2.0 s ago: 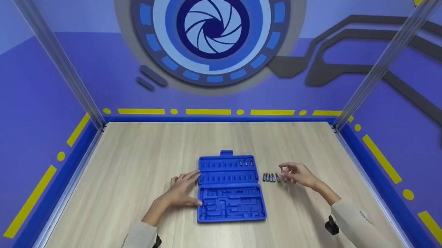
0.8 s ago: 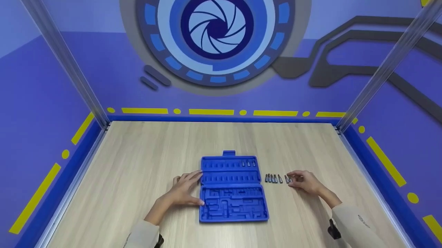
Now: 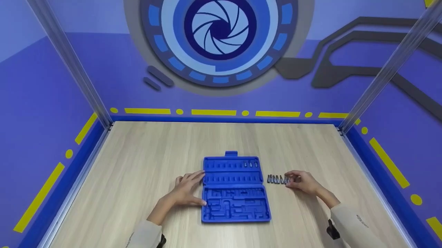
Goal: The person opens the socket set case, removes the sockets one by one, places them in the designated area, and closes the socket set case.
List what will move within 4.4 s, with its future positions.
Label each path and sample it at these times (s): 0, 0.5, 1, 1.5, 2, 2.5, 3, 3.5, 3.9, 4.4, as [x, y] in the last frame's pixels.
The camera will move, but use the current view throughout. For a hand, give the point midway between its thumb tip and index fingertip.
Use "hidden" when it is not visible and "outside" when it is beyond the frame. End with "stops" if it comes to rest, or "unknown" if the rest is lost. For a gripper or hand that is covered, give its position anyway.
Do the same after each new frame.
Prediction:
small metal bit socket: [245, 165] [245, 165] [245, 165] [245, 164] [246, 164] [246, 163] [247, 163] [253, 163] [261, 164] [271, 168]
right hand: [288, 181] [284, 175] [257, 169] [249, 165] [248, 165] [247, 165] [250, 167] [256, 165] [263, 166] [274, 170]

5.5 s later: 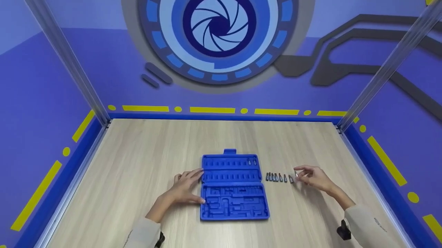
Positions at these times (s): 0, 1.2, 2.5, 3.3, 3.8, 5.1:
right hand: [298, 176] [291, 180] [279, 170] [254, 164] [252, 163] [255, 162]

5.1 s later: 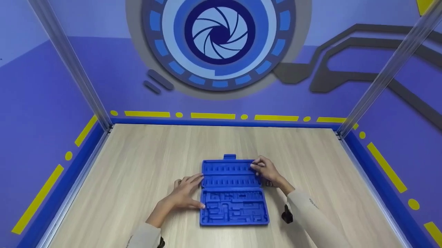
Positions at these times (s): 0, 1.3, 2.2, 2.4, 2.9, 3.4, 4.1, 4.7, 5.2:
small metal bit socket: [253, 163] [282, 169] [292, 179] [292, 183] stops
right hand: [255, 168] [283, 170] [294, 182] [293, 184] [293, 185] [293, 179] [268, 172] [257, 169] [256, 169]

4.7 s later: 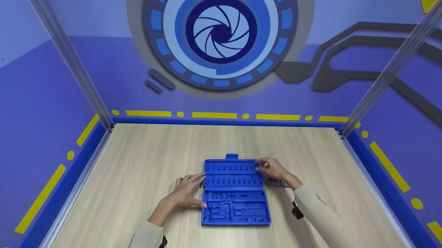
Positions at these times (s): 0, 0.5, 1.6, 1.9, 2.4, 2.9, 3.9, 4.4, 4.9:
small metal bit socket: [257, 167] [256, 166] [258, 166] [259, 165] [263, 165] [275, 168] [301, 179] [299, 182] [299, 183]
right hand: [258, 168] [258, 168] [260, 171] [260, 170] [264, 168] [277, 168] [301, 182] stops

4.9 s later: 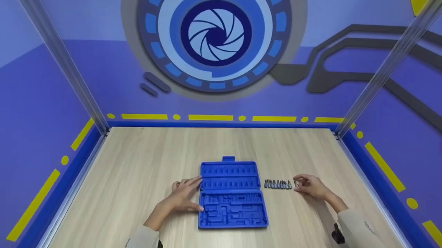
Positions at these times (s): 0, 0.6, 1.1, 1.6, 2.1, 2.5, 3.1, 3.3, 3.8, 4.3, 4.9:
blue plastic socket case: [231, 193] [231, 193] [231, 193] [231, 193] [231, 192] [229, 189] [226, 182] [226, 182] [227, 188] [227, 191] [226, 193]
left hand: [205, 195] [205, 196] [206, 191] [203, 181] [203, 181] [202, 176] [202, 168] [201, 167] [200, 174] [205, 189] [207, 193]
right hand: [296, 185] [294, 181] [275, 180] [264, 179] [259, 177] [257, 173] [258, 162] [259, 163] [259, 172] [257, 192] [237, 193]

